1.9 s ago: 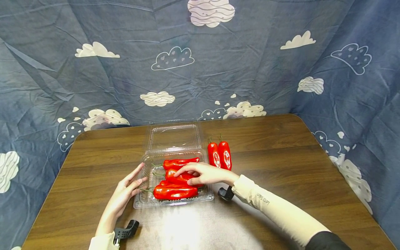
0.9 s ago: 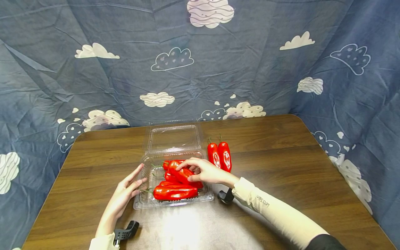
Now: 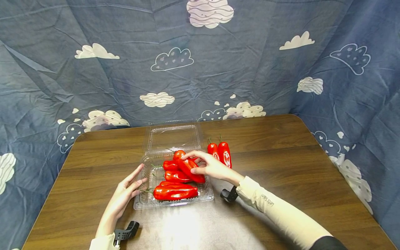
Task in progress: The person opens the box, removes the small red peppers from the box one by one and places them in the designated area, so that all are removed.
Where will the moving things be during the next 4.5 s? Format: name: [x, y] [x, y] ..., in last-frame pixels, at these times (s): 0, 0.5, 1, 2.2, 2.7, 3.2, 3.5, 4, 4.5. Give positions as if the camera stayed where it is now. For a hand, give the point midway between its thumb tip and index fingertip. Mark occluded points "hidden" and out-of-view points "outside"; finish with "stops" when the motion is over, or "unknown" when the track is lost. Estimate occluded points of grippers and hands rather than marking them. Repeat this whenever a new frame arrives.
red pepper: [189, 167] [193, 162] [199, 158] [214, 155] [221, 153] [226, 151] [230, 150] [237, 152] [238, 154]
right hand: [193, 165] [197, 159] [202, 155] [217, 150] [224, 149] [230, 147] [234, 147] [240, 147] [242, 150]

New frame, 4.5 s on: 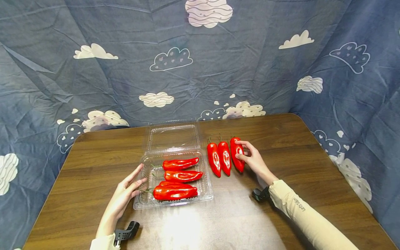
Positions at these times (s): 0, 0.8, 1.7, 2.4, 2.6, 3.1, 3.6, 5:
right hand: [241, 149] [238, 151] [242, 147] [239, 143] [237, 144] [228, 150] [218, 154] [192, 173]

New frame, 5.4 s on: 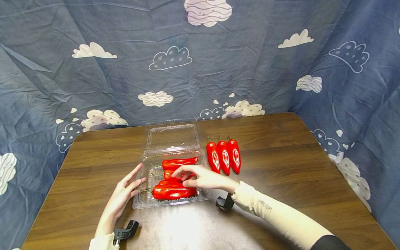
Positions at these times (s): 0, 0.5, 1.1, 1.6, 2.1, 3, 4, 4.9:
red pepper: [174, 192] [174, 192] [177, 193] [180, 192] [183, 180] [190, 169] [205, 160] [219, 156]
right hand: [185, 180] [180, 187] [182, 187] [186, 186] [188, 176] [193, 167] [208, 156] [221, 151]

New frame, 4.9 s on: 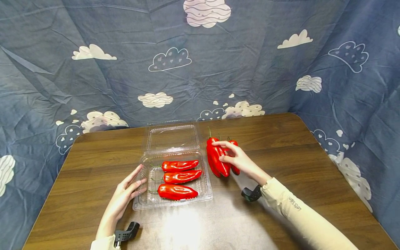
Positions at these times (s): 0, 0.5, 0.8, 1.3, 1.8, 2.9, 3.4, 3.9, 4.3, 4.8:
red pepper: [219, 157] [224, 154] [228, 153] [234, 152] [241, 151] [246, 154] stops
right hand: [221, 151] [228, 148] [232, 147] [238, 147] [245, 145] [250, 149] [249, 148] [250, 147] [251, 143] [243, 143]

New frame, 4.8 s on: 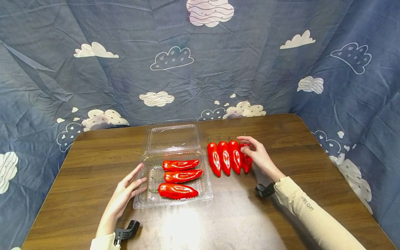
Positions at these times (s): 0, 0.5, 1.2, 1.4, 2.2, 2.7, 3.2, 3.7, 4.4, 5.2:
red pepper: [177, 191] [177, 191] [177, 191] [177, 191] [177, 191] [177, 191] [177, 192] [176, 193] [177, 187] [187, 174]
right hand: [244, 143] [229, 149] [211, 158] [207, 159] [190, 173] [184, 182] [183, 188] [182, 191] [183, 184] [191, 169]

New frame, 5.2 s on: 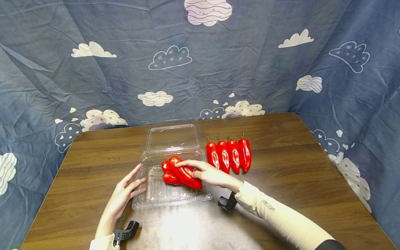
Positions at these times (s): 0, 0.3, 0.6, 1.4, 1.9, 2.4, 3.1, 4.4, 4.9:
red pepper: [186, 174] [188, 171] [192, 167] [207, 161] [215, 159] [222, 157] [235, 153] [258, 151] [257, 153]
right hand: [190, 169] [194, 166] [198, 163] [210, 155] [218, 153] [226, 152] [239, 147] [263, 144] [262, 146]

